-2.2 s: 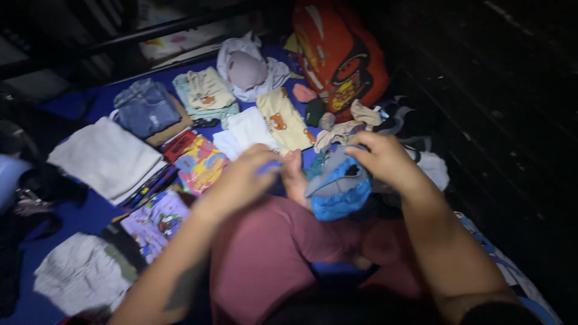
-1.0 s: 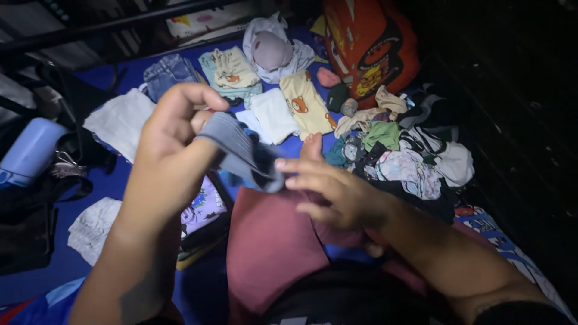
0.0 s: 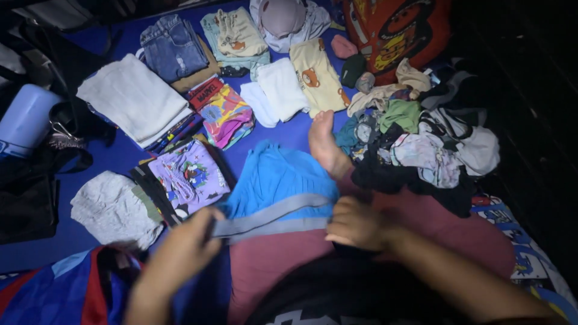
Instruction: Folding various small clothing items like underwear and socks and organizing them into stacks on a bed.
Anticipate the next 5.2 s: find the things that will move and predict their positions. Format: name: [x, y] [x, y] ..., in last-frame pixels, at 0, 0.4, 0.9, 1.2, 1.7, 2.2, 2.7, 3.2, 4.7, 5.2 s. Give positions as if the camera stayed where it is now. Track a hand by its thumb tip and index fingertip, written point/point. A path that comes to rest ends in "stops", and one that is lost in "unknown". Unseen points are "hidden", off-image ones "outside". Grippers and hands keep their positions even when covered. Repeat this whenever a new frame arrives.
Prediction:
blue briefs with grey waistband: [280, 191] [277, 192] [267, 156] [280, 203] [278, 200] [276, 206] [283, 206] [277, 199] [274, 188] [274, 178]
left hand: [218, 242]/[224, 221] [213, 224]/[210, 213] [149, 215]/[141, 205] [215, 270]/[218, 270] [272, 216]/[256, 213] [238, 235]/[234, 228] [257, 158]/[258, 164] [253, 178]/[250, 180] [273, 236]/[268, 219] [263, 195]/[263, 190]
right hand: [326, 238]/[335, 234] [316, 160]/[304, 134] [393, 145]/[384, 137] [356, 235]/[348, 230] [309, 207]/[314, 185] [323, 217]/[322, 212] [295, 169]/[288, 162] [305, 161]/[294, 141] [284, 233]/[284, 219] [289, 191]/[289, 196]

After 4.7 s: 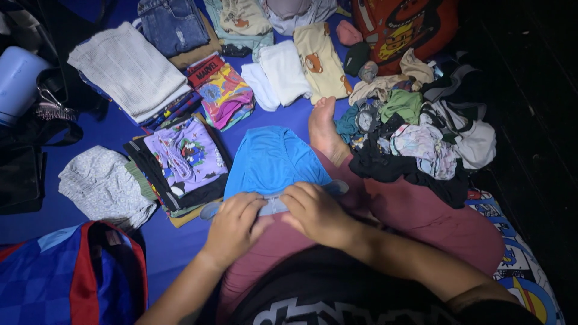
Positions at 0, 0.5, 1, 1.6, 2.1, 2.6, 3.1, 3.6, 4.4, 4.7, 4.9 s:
blue briefs with grey waistband: [274, 170] [274, 159] [273, 151] [272, 148] [275, 215] [264, 180] [277, 170] [286, 182] [399, 148] [392, 152] [391, 154]
left hand: [270, 217]/[266, 200] [263, 176]/[262, 171] [265, 162]/[261, 161] [259, 168]/[266, 154] [272, 166]/[278, 155] [266, 150]/[226, 132] [267, 180]/[276, 173] [287, 202]/[285, 180] [393, 144]/[403, 128] [415, 169]/[407, 133] [414, 163]/[401, 140]
right hand: [282, 215]/[282, 200] [289, 173]/[289, 178] [291, 165]/[286, 157] [281, 169]/[282, 153] [284, 204]/[275, 200] [285, 207]/[292, 205] [282, 187]/[283, 188] [301, 199]/[303, 195] [396, 154]/[399, 147] [382, 161]/[387, 152] [404, 164]/[387, 149]

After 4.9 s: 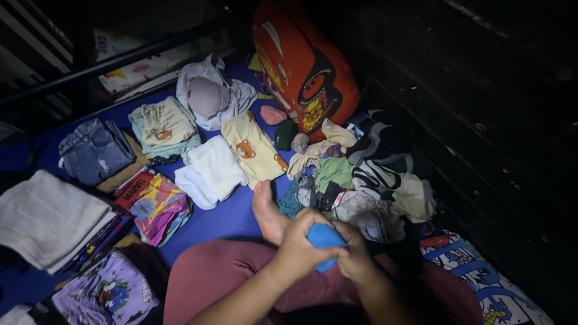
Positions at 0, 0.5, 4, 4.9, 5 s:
blue briefs with grey waistband: [325, 242] [344, 224] [354, 221] [283, 141] [289, 106]
left hand: [347, 251]/[328, 228] [349, 248]/[329, 223] [332, 222]/[315, 207] [269, 213]/[265, 190] [267, 203]/[265, 186]
right hand: [340, 252]/[326, 230] [332, 237]/[340, 226] [333, 224]/[337, 217] [248, 141]/[240, 143] [276, 103]/[277, 102]

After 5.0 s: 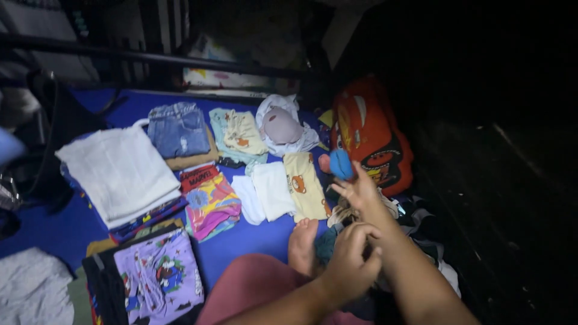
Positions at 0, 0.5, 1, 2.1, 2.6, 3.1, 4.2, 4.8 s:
blue briefs with grey waistband: [340, 164] [318, 146] stops
beige underwear: [343, 213] [343, 213] [357, 206] [456, 310] outside outside outside [277, 301]
left hand: [375, 250]/[378, 235] [385, 253]/[384, 246] [360, 253]/[363, 249] outside/[388, 285] outside outside outside outside
right hand: [356, 162]/[350, 160] [366, 247]/[360, 247] [374, 210]/[385, 200] outside outside outside [494, 248]/[487, 243] outside

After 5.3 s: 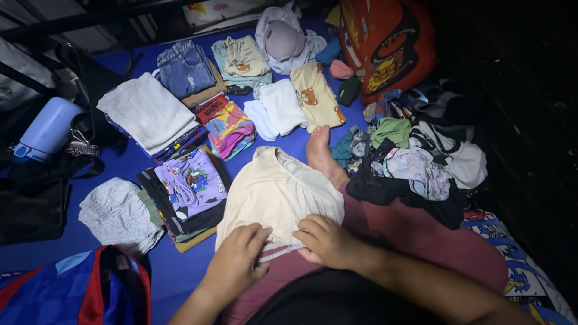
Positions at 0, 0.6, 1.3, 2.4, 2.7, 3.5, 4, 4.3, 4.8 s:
beige underwear: [280, 200] [272, 192] [274, 180] [274, 172] [271, 172] [273, 164] [263, 234] [272, 233] [260, 202]
left hand: [266, 264]/[270, 228] [242, 218]/[243, 209] [254, 208]/[257, 201] [268, 181]/[265, 166] [266, 196]/[265, 183] [252, 178]/[255, 170] [265, 173]/[265, 170] [264, 167]/[266, 154] [263, 154]/[242, 156]
right hand: [299, 245]/[296, 234] [301, 205]/[303, 195] [297, 197]/[295, 192] [288, 176]/[290, 176] [284, 190]/[283, 184] [282, 177]/[280, 171] [275, 215]/[265, 215] [287, 223]/[281, 219] [273, 201]/[278, 199]

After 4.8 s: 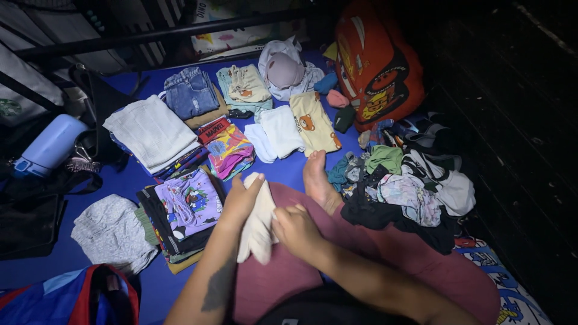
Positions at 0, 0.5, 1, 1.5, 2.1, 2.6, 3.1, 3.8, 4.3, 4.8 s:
beige underwear: [257, 221] [258, 213] [285, 234] [392, 207] [384, 180] [366, 178] [366, 188] [374, 194] [371, 191] [354, 200]
left hand: [262, 174]/[241, 175] [268, 232]/[275, 215] [299, 249]/[300, 238] [376, 208]/[391, 206] [387, 199]/[379, 193] [377, 181]/[366, 186] [371, 186]/[359, 188] [382, 193]/[376, 187] [364, 177]/[362, 176] [353, 163]/[347, 170]
right hand: [271, 221]/[275, 219] [267, 215]/[263, 202] [298, 253]/[298, 232] [423, 213]/[393, 204] [414, 191]/[390, 194] [374, 189]/[371, 181] [383, 190]/[379, 186] [384, 186]/[359, 180] [381, 195]/[392, 188] [363, 193]/[356, 185]

